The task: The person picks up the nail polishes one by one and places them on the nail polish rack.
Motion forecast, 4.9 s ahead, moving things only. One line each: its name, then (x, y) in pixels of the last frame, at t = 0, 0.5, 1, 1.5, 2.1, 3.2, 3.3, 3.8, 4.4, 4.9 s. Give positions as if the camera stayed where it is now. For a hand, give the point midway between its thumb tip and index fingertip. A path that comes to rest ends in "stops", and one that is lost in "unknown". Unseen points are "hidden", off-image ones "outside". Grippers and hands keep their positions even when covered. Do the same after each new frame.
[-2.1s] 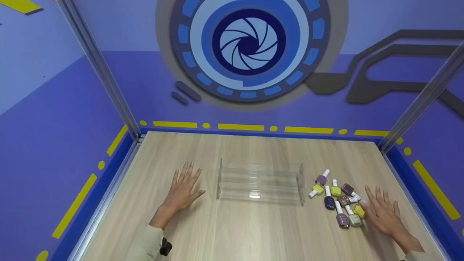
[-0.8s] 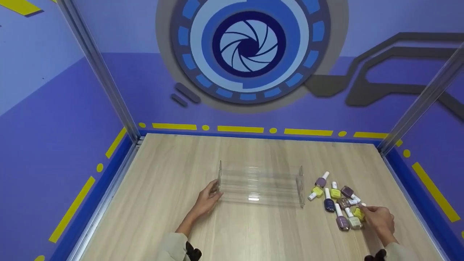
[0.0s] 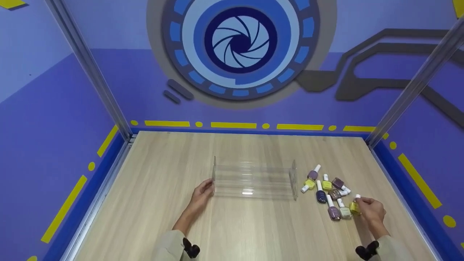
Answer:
yellow nail polish bottle: (355, 206) (358, 204) (357, 201) (358, 195) (350, 192) (319, 184) (315, 183) (303, 179) (289, 173) (276, 167)
right hand: (361, 202) (364, 199) (364, 196) (363, 192) (355, 190) (323, 181) (320, 181) (307, 176) (293, 171) (280, 165)

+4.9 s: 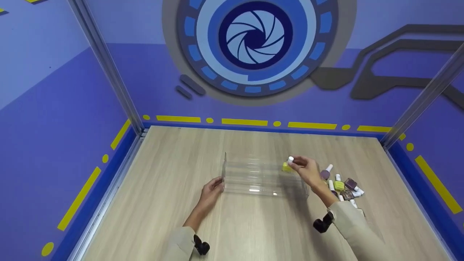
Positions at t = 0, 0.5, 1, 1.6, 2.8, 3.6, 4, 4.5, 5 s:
yellow nail polish bottle: (288, 165) (271, 160) (256, 156) (240, 157) stops
right hand: (292, 164) (275, 159) (260, 154) (244, 155) (258, 150) (325, 148) (340, 161) (345, 179) (342, 181)

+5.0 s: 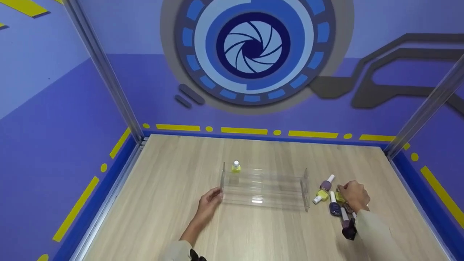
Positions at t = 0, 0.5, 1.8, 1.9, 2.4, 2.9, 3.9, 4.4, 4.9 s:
yellow nail polish bottle: (340, 195) (340, 194) (347, 191) (347, 189) (339, 183) (326, 182) (295, 184) (283, 185) (271, 182)
right hand: (344, 192) (343, 193) (352, 185) (351, 183) (342, 179) (330, 178) (298, 182) (286, 183) (275, 180)

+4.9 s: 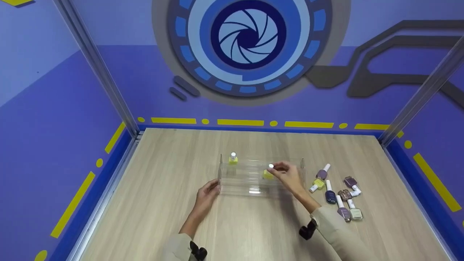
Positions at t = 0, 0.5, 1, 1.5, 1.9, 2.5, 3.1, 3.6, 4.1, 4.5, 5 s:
yellow nail polish bottle: (268, 173) (256, 171) (241, 172) (234, 172) stops
right hand: (272, 171) (259, 168) (244, 169) (237, 170) (234, 172) (255, 171) (300, 168) (313, 176) (317, 189) stops

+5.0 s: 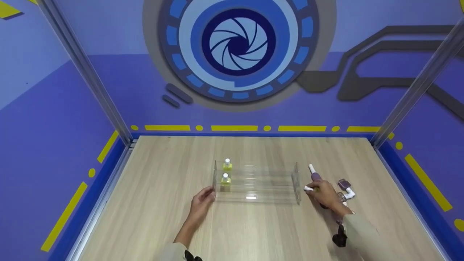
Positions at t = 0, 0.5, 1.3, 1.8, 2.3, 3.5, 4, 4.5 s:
yellow nail polish bottle: (312, 190) (316, 188) (318, 184) (310, 182) (294, 185) (262, 189) (244, 189) (237, 191)
right hand: (309, 192) (314, 186) (320, 180) (312, 180) (295, 183) (264, 188) (247, 188) (239, 190)

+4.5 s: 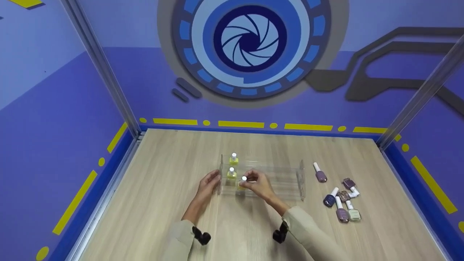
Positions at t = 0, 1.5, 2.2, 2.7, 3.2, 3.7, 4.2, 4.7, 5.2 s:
yellow nail polish bottle: (243, 185) (231, 189) stops
right hand: (245, 184) (240, 186) (309, 164) (328, 166) (322, 169) (319, 171) (321, 172) (325, 173) (326, 166)

